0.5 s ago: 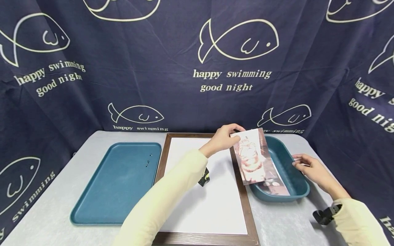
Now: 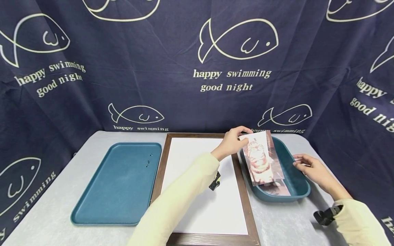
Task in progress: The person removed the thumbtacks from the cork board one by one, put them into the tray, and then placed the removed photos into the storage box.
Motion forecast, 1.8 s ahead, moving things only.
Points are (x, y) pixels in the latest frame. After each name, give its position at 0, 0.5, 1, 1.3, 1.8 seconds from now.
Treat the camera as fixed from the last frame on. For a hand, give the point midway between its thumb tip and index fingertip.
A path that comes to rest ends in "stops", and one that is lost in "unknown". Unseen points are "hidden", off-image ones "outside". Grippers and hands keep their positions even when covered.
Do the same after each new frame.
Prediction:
orange tabby cat photo: (261, 157) (263, 154) (266, 161) (266, 168) (267, 173)
left hand: (253, 136) (255, 135) (259, 141) (260, 148) (258, 152)

